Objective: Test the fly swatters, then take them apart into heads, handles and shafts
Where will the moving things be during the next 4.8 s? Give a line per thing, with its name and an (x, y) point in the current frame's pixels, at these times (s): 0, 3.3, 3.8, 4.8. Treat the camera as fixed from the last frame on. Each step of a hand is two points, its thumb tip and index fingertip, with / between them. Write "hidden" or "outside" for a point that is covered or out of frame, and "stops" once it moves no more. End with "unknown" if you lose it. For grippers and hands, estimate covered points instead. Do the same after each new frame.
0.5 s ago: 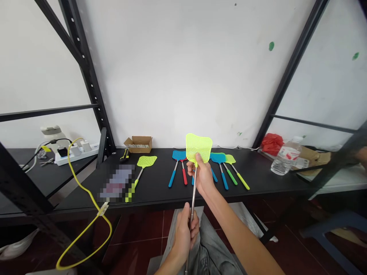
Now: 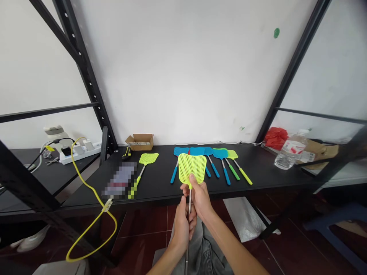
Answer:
yellow-green fly swatter: (190, 197) (211, 172) (206, 172) (171, 164)
left hand: (184, 197)/(190, 219) (195, 196)/(193, 192) (197, 198)/(196, 212) (173, 174)/(172, 171)
right hand: (191, 177)/(182, 188) (223, 156)/(219, 158) (211, 157)/(203, 158) (187, 228)/(177, 233)

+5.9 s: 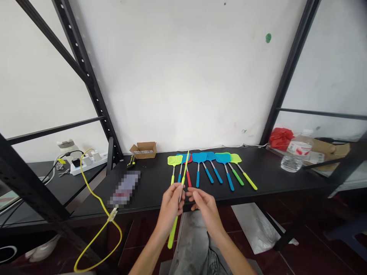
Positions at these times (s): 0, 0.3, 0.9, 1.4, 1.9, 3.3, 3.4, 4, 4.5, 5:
yellow-green fly swatter: (181, 195) (184, 201) (174, 204) (176, 201) (186, 198) (181, 199) (178, 199) (178, 198) (183, 192) (199, 186)
left hand: (182, 185)/(184, 189) (189, 194)/(192, 201) (184, 192)/(188, 203) (186, 193)/(191, 203) (194, 199)/(199, 211) (192, 201)/(199, 212) (190, 199)/(198, 210) (187, 195)/(195, 209) (193, 197)/(199, 213) (205, 209)/(212, 229)
right hand: (194, 193)/(187, 192) (189, 188)/(182, 191) (184, 186)/(180, 192) (185, 180)/(183, 188) (200, 156)/(200, 162) (194, 169)/(192, 176) (192, 174)/(190, 182) (186, 167)/(186, 174) (193, 144)/(194, 149) (213, 128)/(212, 132)

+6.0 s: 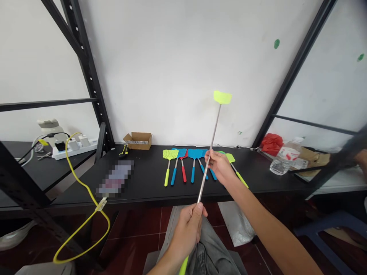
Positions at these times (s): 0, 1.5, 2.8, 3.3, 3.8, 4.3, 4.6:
yellow-green fly swatter: (205, 177) (151, 181) (165, 188) (163, 191) (187, 184) (190, 185) (191, 185)
left hand: (200, 202)/(206, 217) (152, 177)/(153, 185) (107, 184)/(112, 198) (129, 184)/(136, 198) (124, 183)/(134, 192) (125, 185)/(130, 195) (136, 185)/(143, 195)
right hand: (208, 149)/(206, 155) (222, 164)/(219, 163) (262, 168)/(263, 170) (242, 170)/(241, 171) (254, 170)/(254, 170) (258, 171)/(255, 174) (247, 172)/(245, 175)

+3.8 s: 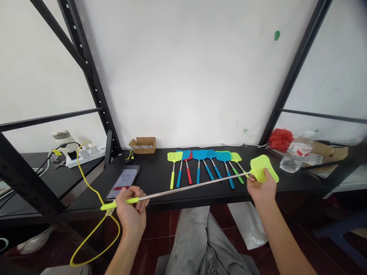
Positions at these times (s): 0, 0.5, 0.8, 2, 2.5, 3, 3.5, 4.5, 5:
yellow-green fly swatter: (173, 168) (173, 168) (173, 168) (173, 168) (173, 168) (174, 166) (162, 163) (155, 169) (155, 169)
yellow-green fly swatter: (192, 186) (195, 187) (196, 187) (193, 183) (160, 167) (166, 168) (157, 166) (149, 169) (149, 169)
bunch of blue, red and green fly swatters: (206, 165) (206, 165) (206, 165) (206, 165) (206, 165) (204, 164) (171, 164) (171, 159) (169, 161)
yellow-green fly swatter with detachable head: (236, 157) (236, 157) (236, 157) (236, 157) (236, 157) (226, 155) (180, 157) (180, 152) (179, 150)
yellow-green swatter handle: (252, 180) (252, 180) (252, 180) (252, 180) (252, 180) (252, 180) (252, 180) (252, 180) (186, 179)
metal swatter shaft: (241, 167) (241, 167) (241, 167) (241, 167) (241, 167) hidden hidden (180, 165) (180, 164)
left hand: (131, 187)/(140, 196) (132, 189)/(137, 199) (142, 189)/(149, 199) (183, 202)/(184, 197) (159, 181)/(160, 171) (175, 175)/(171, 170) (171, 177)/(170, 172) (186, 181)/(183, 163) (184, 179)/(183, 163)
right hand: (262, 169)/(262, 169) (267, 170)/(264, 174) (255, 171)/(252, 174) (205, 170)/(201, 171) (220, 167)/(217, 164) (218, 168)/(221, 161) (170, 172)/(175, 164) (183, 168)/(185, 172) (182, 167)/(184, 168)

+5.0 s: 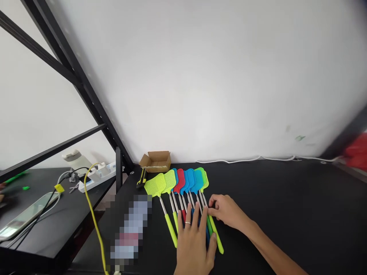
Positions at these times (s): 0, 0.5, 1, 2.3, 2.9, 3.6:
bunch of blue, red and green fly swatters: (190, 201) (195, 213) (200, 227) stops
yellow-green fly swatter with detachable head: (203, 180) (231, 195) (337, 198) (347, 201) (350, 200) (254, 202)
yellow-green swatter handle: (216, 235) (266, 257) (300, 245) (336, 257) (332, 230) (228, 220)
metal swatter shaft: (205, 203) (243, 215) (307, 217) (357, 267) (365, 260) (286, 260)
left hand: (213, 235)/(210, 208) (214, 242)/(213, 216) (315, 270)/(296, 268) (305, 244)/(291, 222) (317, 232)/(307, 224) (219, 225)/(214, 219)
right hand: (209, 208)/(211, 209) (244, 221)/(250, 227) (306, 217)/(293, 220) (349, 227)/(324, 218) (346, 218)/(339, 219) (258, 215)/(255, 223)

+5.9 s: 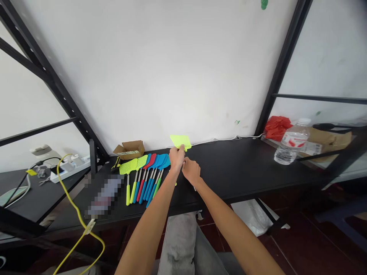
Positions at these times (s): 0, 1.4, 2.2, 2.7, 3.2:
yellow-green fly swatter with detachable head: (181, 142) (223, 163) stops
yellow-green swatter handle: hidden (164, 182) (163, 176) (182, 170) (187, 170)
metal swatter shaft: (189, 173) (173, 175) (192, 170) (192, 170) (202, 167)
left hand: (184, 145)/(187, 154) (184, 184)/(189, 183) (182, 181)/(181, 177) (199, 177)/(192, 170) (199, 176)/(199, 168)
right hand: (185, 163)/(185, 162) (228, 159)/(229, 157) (227, 159)/(226, 159) (227, 159)/(226, 160) (206, 169)/(202, 166)

